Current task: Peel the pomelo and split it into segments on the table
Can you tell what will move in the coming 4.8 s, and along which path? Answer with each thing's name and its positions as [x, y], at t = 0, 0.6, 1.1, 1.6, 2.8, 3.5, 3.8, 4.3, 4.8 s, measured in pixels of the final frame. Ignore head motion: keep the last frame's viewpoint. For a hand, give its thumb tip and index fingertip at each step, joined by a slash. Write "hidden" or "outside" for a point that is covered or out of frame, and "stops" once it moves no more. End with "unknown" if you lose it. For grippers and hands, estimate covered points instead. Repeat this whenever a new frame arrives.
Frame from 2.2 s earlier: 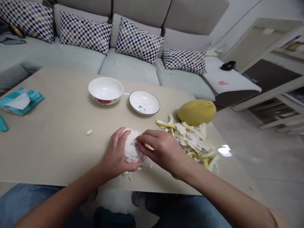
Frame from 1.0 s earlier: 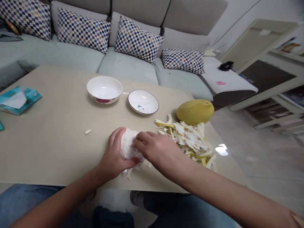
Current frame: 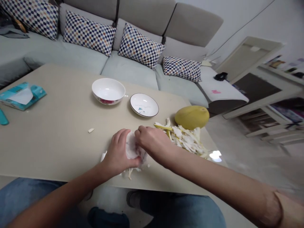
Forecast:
peeled white pomelo: [134, 148] [135, 148] [134, 146] [136, 146] [122, 141] [122, 139] [120, 137] [121, 136] [119, 134]
left hand: [137, 157]/[131, 132] [136, 153]/[129, 129] [133, 145]/[129, 127] [137, 151]/[134, 129] [112, 140]/[112, 126] [121, 138]/[116, 122] [119, 133]/[112, 120] [121, 132]/[113, 119] [119, 128]/[112, 118]
right hand: [144, 139]/[141, 142] [177, 142]/[170, 140] [140, 165]/[142, 167] [140, 165]/[138, 173] [130, 159]/[130, 151] [131, 155]/[133, 152] [129, 157]/[129, 154] [130, 155]/[125, 151] [130, 151]/[126, 157]

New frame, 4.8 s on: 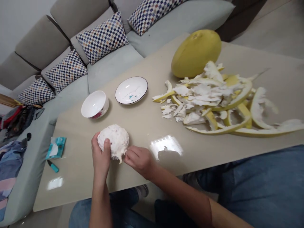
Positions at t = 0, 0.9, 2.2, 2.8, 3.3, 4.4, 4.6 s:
peeled white pomelo: [114, 141] [112, 136] [117, 130] [120, 130] [119, 128] [108, 130] [106, 130]
yellow-tipped pith stem piece: [120, 160] [115, 146] hidden hidden hidden [106, 127] [101, 127]
left hand: [107, 138]/[100, 132] [103, 130]/[102, 127] [111, 123]/[111, 118] [115, 124]/[115, 118] [117, 124]/[115, 116] [107, 128]/[110, 124] [102, 130]/[106, 127]
right hand: [127, 152]/[127, 159] [120, 142]/[115, 140] [124, 133]/[127, 131] [128, 131]/[134, 131] [128, 129]/[133, 131] [112, 127]/[111, 126] [109, 128]/[108, 129]

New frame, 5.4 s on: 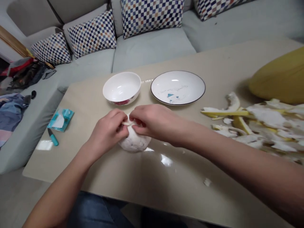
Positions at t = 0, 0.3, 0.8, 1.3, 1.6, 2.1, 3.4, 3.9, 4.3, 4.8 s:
peeled white pomelo: [134, 135] [132, 134] [130, 135] [129, 135] [129, 135] [128, 134] [164, 169] [161, 166] stops
yellow-tipped pith stem piece: [127, 124] [122, 122] [118, 120] [119, 122] [119, 122] [116, 122] [140, 161] [139, 161] [142, 161] [142, 160]
left hand: [123, 125]/[127, 123] [120, 124]/[123, 125] [121, 124]/[121, 119] [120, 128]/[121, 121] [122, 127]/[120, 122] [118, 127]/[118, 121] [145, 159]/[147, 160] [149, 157]/[147, 158] stops
right hand: [135, 126]/[135, 126] [133, 121]/[131, 123] [130, 124]/[130, 125] [128, 125]/[129, 127] [128, 124]/[128, 124] [150, 120]/[149, 122] [185, 172]/[176, 156] [176, 163]/[173, 160] [178, 159]/[176, 162] [182, 161]/[179, 162]

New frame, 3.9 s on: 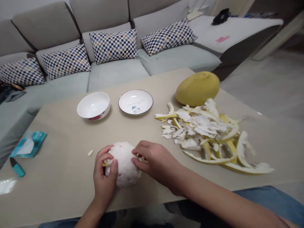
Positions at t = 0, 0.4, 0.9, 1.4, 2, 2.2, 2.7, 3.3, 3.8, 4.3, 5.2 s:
right hand: [134, 158]/[133, 157] [136, 155]/[135, 158] [138, 156]/[136, 157] [135, 157]/[135, 158] [139, 155]/[137, 156] [143, 150]/[141, 151] [175, 128]/[163, 120] [126, 155]/[133, 160] [128, 153]/[131, 155] [129, 150]/[129, 151] [135, 149]/[134, 147]

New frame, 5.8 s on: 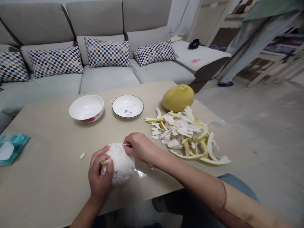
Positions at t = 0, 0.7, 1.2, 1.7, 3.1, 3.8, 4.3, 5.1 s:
peeled white pomelo: [119, 164] [118, 165] [122, 168] [123, 168] [121, 171] [122, 169] stops
yellow-tipped pith stem piece: [104, 162] [104, 163] [105, 167] stops
left hand: [110, 159]/[111, 159] [109, 160]/[110, 160] [111, 165]/[113, 166] stops
right hand: [128, 146]/[126, 150] [144, 127]/[140, 128] [144, 146]/[138, 143] [132, 159]/[133, 159] [130, 163]/[135, 163] [132, 163]/[135, 166] [134, 163]/[139, 166] [132, 153]/[140, 161]

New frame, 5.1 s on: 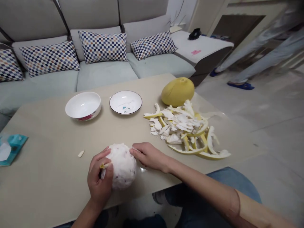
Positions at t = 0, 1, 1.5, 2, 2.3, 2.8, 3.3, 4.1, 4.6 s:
right hand: [129, 150]/[139, 158] [159, 137]/[153, 131] [132, 166]/[130, 163] [136, 170]/[131, 161] [135, 169]/[130, 162] [131, 163]/[129, 162] [133, 161]/[131, 160] [137, 162]/[136, 159] [137, 166]/[134, 155]

